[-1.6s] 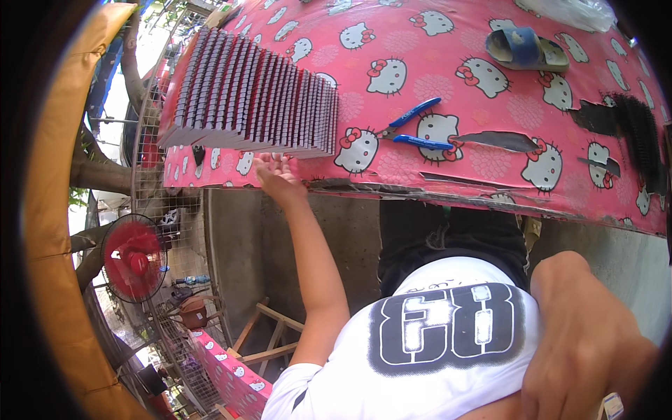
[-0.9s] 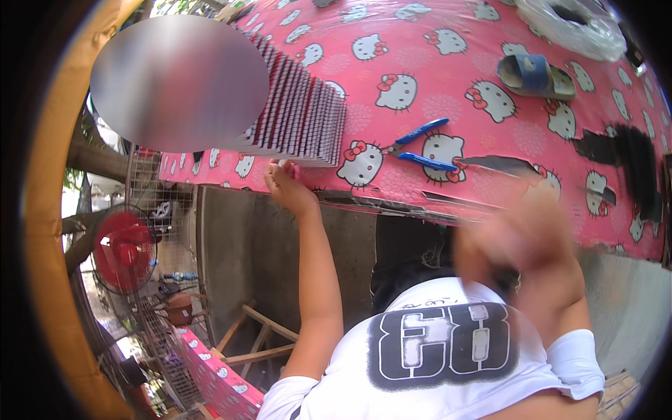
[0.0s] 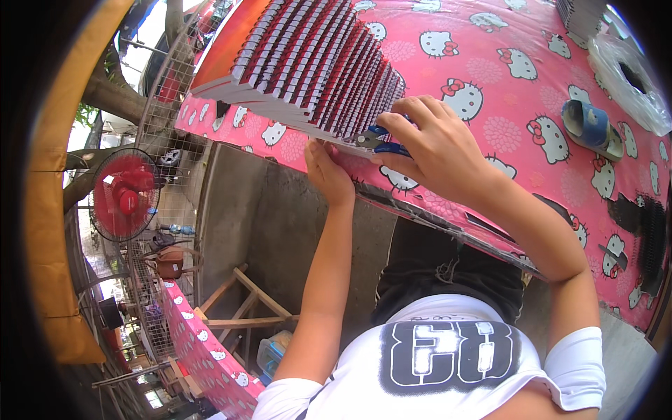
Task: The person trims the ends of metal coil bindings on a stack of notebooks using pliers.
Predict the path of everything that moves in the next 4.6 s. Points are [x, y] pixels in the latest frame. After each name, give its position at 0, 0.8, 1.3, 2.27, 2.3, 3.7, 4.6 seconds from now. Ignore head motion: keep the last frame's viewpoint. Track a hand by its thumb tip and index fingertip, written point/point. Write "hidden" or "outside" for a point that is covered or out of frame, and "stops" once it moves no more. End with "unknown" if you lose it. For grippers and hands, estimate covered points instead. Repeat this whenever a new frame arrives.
blue-handled cutting pliers: [382, 141] [386, 155] [390, 132] [395, 139] [395, 138] [399, 145] [391, 144]
left hand: [307, 144]/[321, 130] [308, 143]/[324, 130] [308, 143]/[323, 131] [309, 143]/[324, 133] [309, 143]/[324, 133] [342, 127]/[360, 116] [336, 128]/[359, 117]
right hand: [381, 159]/[386, 122] [375, 150]/[391, 149] [391, 151]/[392, 112] [386, 155]/[392, 133] [385, 155]/[395, 140] [404, 160]/[397, 128] [395, 154]/[407, 150]

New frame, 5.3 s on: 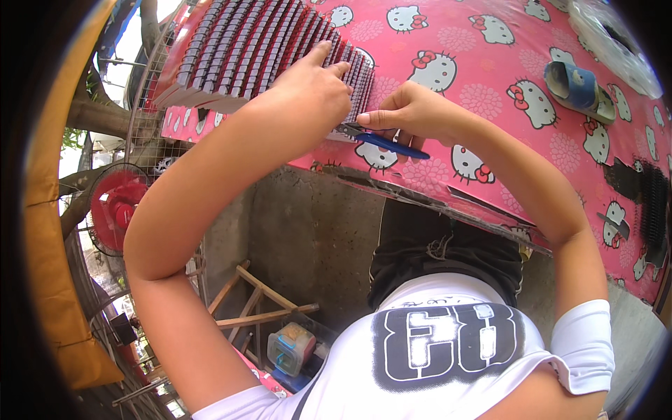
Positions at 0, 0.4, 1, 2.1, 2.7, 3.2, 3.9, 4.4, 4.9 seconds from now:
blue-handled cutting pliers: [378, 141] [373, 127] [381, 123] [384, 128] [393, 142] [380, 132] [383, 132] [388, 129] [393, 141]
left hand: [311, 116]/[338, 104] [311, 119]/[342, 106] [318, 117]/[346, 108] [328, 130]/[354, 114] [337, 131]/[352, 120] [333, 128]/[339, 123] [335, 129]/[342, 121] [337, 129]/[349, 120] [340, 128]/[348, 117]
right hand: [362, 128]/[379, 134] [373, 140]/[377, 114] [380, 142]/[382, 110] [381, 142]/[387, 116] [371, 137]/[395, 131] [378, 144]/[389, 124] [381, 146]/[389, 120] [391, 146]/[393, 116] [371, 133]/[399, 130]

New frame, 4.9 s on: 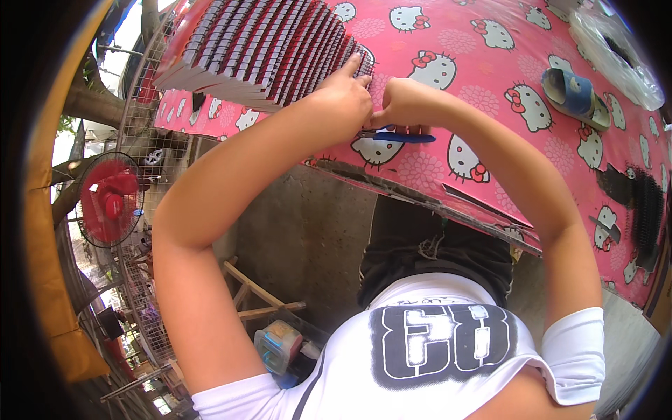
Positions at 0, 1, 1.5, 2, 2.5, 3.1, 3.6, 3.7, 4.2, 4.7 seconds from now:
blue-handled cutting pliers: [391, 136] [481, 121] [481, 121] [481, 121] [481, 121] [481, 121] [481, 121] [481, 121] [481, 121] [487, 129]
stack of red spiral notebooks: [268, 50] [298, 52] [311, 42] [367, 16] [323, 26] [301, 33] [292, 34] [283, 33] [251, 44] [235, 47]
left hand: [336, 123]/[345, 113] [337, 132]/[319, 111] [383, 139]/[352, 114] [333, 119]/[305, 116] [321, 112]/[336, 101] [260, 103]/[298, 81] [250, 96]/[284, 80] [244, 91]/[278, 74] [212, 87]/[239, 63] [180, 71]/[214, 46]
right hand: [367, 129]/[395, 128] [372, 169]/[375, 142] [390, 100]/[384, 101] [427, 43]/[417, 47] [385, 18]/[371, 25] outside/[366, 20] outside/[371, 16] outside/[364, 10] outside outside

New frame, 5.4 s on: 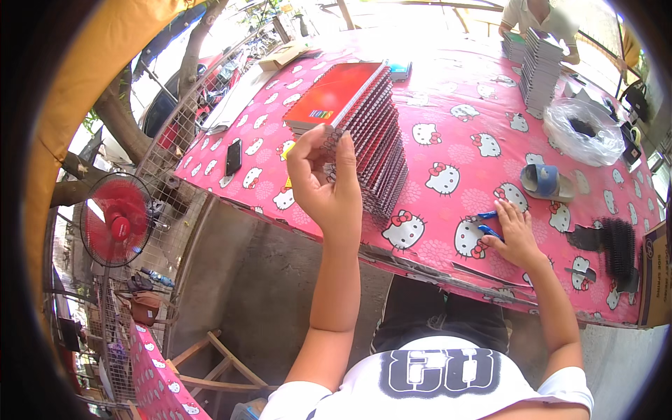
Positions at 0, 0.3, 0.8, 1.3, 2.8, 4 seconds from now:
blue-handled cutting pliers: [486, 224] [448, 175] [381, 143] [385, 141] [386, 164] [384, 175]
left hand: [354, 143]/[320, 130] [345, 145]/[329, 135] [347, 152]/[334, 137] [345, 152]/[330, 138] [335, 149]/[324, 154] [344, 163]/[324, 158]
right hand: [488, 235]/[497, 204] [444, 187]/[452, 172] [380, 158]/[396, 119] [373, 155]/[417, 136] [371, 172]/[418, 153] [374, 190]/[418, 177]

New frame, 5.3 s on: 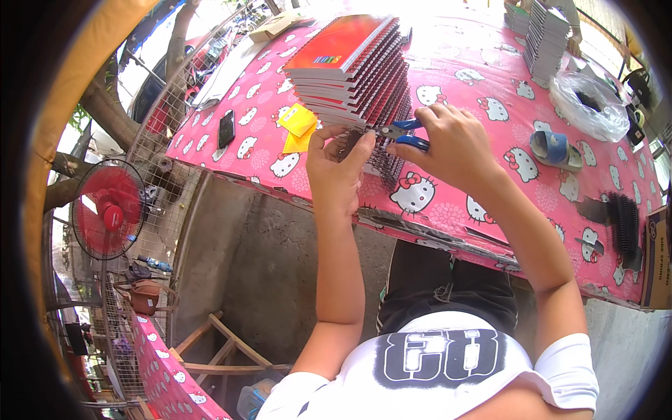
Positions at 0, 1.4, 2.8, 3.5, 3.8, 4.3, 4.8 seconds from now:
blue-handled cutting pliers: [402, 132] [409, 145] [409, 158] [407, 153] [415, 161] stops
bunch of black coil offcuts: [343, 146] [351, 157] [359, 167] [360, 166] [353, 170] [355, 171] [361, 172]
left hand: [365, 132]/[345, 129] [375, 146]/[350, 138] [384, 161]/[356, 151] [383, 162]/[360, 153] [380, 163]/[355, 155] [380, 168]/[356, 160] [385, 170]/[357, 160]
right hand: [390, 149]/[429, 130] [399, 160]/[433, 143] [404, 173]/[433, 164] [404, 168]/[426, 141] [409, 173]/[437, 161] [411, 176]/[435, 163] [409, 174]/[432, 156]

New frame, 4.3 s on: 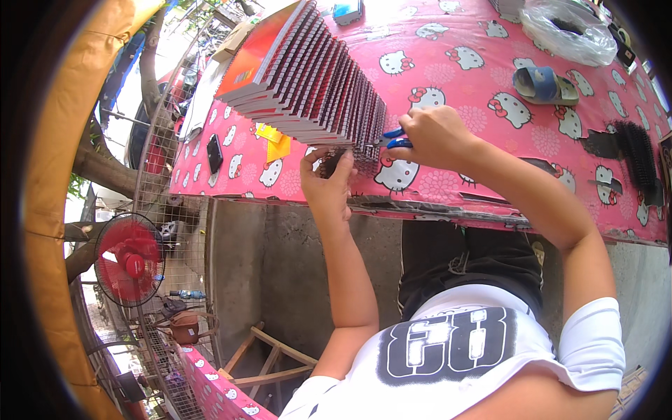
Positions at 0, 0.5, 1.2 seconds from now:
right hand: [386, 154]/[411, 133] [385, 153]/[405, 126] [385, 163]/[410, 148]

